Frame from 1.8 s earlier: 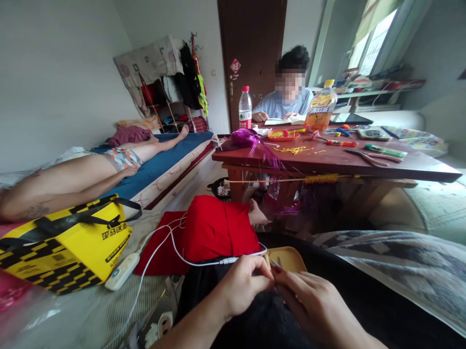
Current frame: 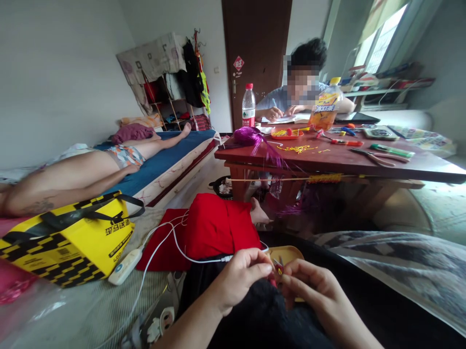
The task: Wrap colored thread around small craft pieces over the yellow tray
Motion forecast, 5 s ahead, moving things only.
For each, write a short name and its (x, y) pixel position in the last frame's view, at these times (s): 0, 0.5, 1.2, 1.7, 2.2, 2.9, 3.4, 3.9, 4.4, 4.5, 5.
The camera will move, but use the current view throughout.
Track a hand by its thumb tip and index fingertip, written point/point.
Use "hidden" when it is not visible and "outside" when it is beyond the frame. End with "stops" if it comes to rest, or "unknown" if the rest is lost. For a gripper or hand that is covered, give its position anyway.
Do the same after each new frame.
left hand: (274, 268)/(275, 272) (272, 270)/(275, 280) (275, 273)/(273, 278) (279, 292)/(276, 286) (280, 295)/(276, 287) (274, 263)/(275, 268) (276, 263)/(277, 269) (276, 272)/(276, 277) (277, 286)/(276, 283) (276, 287)/(276, 284) (279, 282)/(275, 280)

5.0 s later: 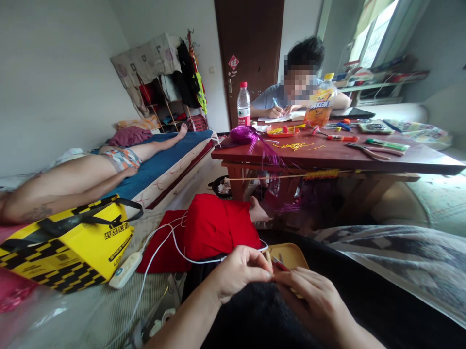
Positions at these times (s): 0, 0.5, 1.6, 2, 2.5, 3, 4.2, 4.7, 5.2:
small red and yellow thread craft piece: (274, 277) (274, 273) (274, 273) (276, 274) (274, 277) (269, 276) (276, 284) (278, 287) (277, 289)
left hand: (276, 280)/(273, 278) (274, 273)/(272, 283) (269, 269)/(273, 285) (275, 290)/(281, 297) (289, 303)/(286, 318) (262, 269)/(267, 285) (277, 276)/(272, 298) (276, 283)/(276, 306) (278, 283)/(271, 300)
right hand: (280, 279)/(275, 286) (280, 281)/(274, 289) (274, 274)/(278, 289) (277, 267)/(280, 284) (278, 279)/(275, 289) (286, 282)/(273, 276) (283, 292)/(278, 295) (278, 292)/(279, 300) (289, 298)/(277, 301)

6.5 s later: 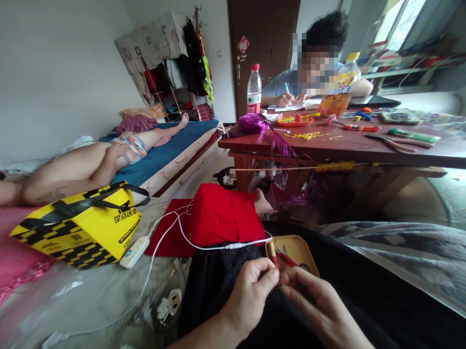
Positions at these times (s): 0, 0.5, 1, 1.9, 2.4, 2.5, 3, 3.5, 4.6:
small red and yellow thread craft piece: (280, 277) (280, 277) (281, 279) (278, 277) (261, 251) (263, 252) (275, 263) (288, 273) (276, 264)
green-handled hook tool: hidden (292, 271) hidden hidden (291, 271) (292, 271) (306, 258) (305, 277) (308, 290)
left hand: (283, 270)/(276, 287) (284, 275)/(272, 285) (279, 274)/(277, 296) (279, 267)/(277, 284) (263, 243)/(259, 258) (263, 244)/(261, 258) (271, 251)/(269, 267) (294, 272)/(295, 278) (271, 266)/(273, 272)
right hand: (281, 285)/(282, 294) (290, 283)/(280, 287) (278, 283)/(279, 294) (279, 289)/(277, 295) (296, 265)/(294, 270) (289, 267)/(287, 268) (300, 258)/(290, 258) (294, 272)/(285, 273) (312, 297)/(293, 278)

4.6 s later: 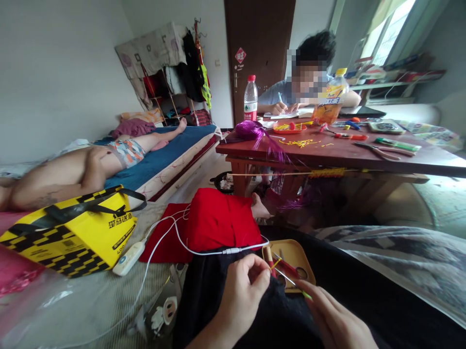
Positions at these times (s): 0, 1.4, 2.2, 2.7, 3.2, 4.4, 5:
green-handled hook tool: (304, 294) (343, 267) (338, 269) (325, 278) hidden hidden hidden
wooden thread spool: (268, 254) (275, 253) (302, 290) (303, 315) hidden hidden outside
left hand: (268, 270)/(270, 277) (279, 260)/(275, 258) (326, 343)/(308, 283) (319, 341)/(298, 314) outside (303, 342)/(297, 342) outside
right hand: (308, 301)/(290, 283) (339, 252)/(330, 250) (338, 262)/(333, 282) (321, 262)/(323, 292) (302, 308)/(309, 328) (288, 337)/outside (287, 303)/(305, 332)

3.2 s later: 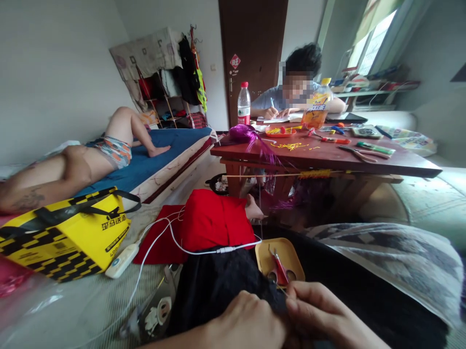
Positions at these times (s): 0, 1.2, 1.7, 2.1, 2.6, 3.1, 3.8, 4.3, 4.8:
small red and yellow thread craft piece: hidden hidden hidden hidden hidden hidden (272, 251) (251, 248) (251, 255)
green-handled hook tool: hidden hidden hidden (290, 308) (290, 293) (349, 246) (290, 259) (285, 283) (285, 283)
wooden thread spool: hidden hidden outside outside outside (266, 247) stops
left hand: (288, 339)/(276, 344) (290, 330)/(285, 331) outside outside outside/(286, 339) (271, 241)/(270, 247) (271, 250)/(270, 263) (246, 236)/(243, 246) (249, 242)/(247, 252)
right hand: (287, 296)/(293, 315) (274, 325)/(290, 342) (275, 294)/(291, 321) (276, 283)/(289, 310) (281, 269)/(288, 290) (337, 227)/(337, 244) (289, 253)/(290, 263) (275, 263)/(277, 262) (283, 270)/(287, 267)

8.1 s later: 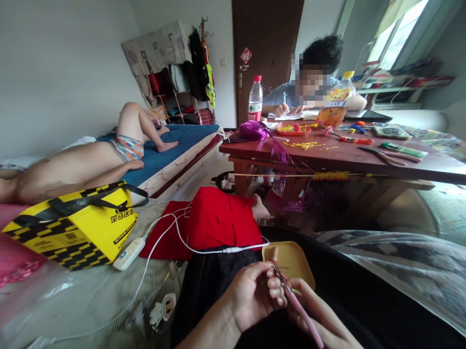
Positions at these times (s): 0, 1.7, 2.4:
small red and yellow thread craft piece: (275, 270) (280, 259) (252, 236)
red-handled scissors: (297, 305) (293, 279) (284, 276)
left hand: (272, 262)/(268, 275) (283, 242)/(288, 244) (254, 231)/(252, 243)
right hand: (300, 309)/(282, 284) (298, 270)/(298, 286) (291, 263)/(291, 261)

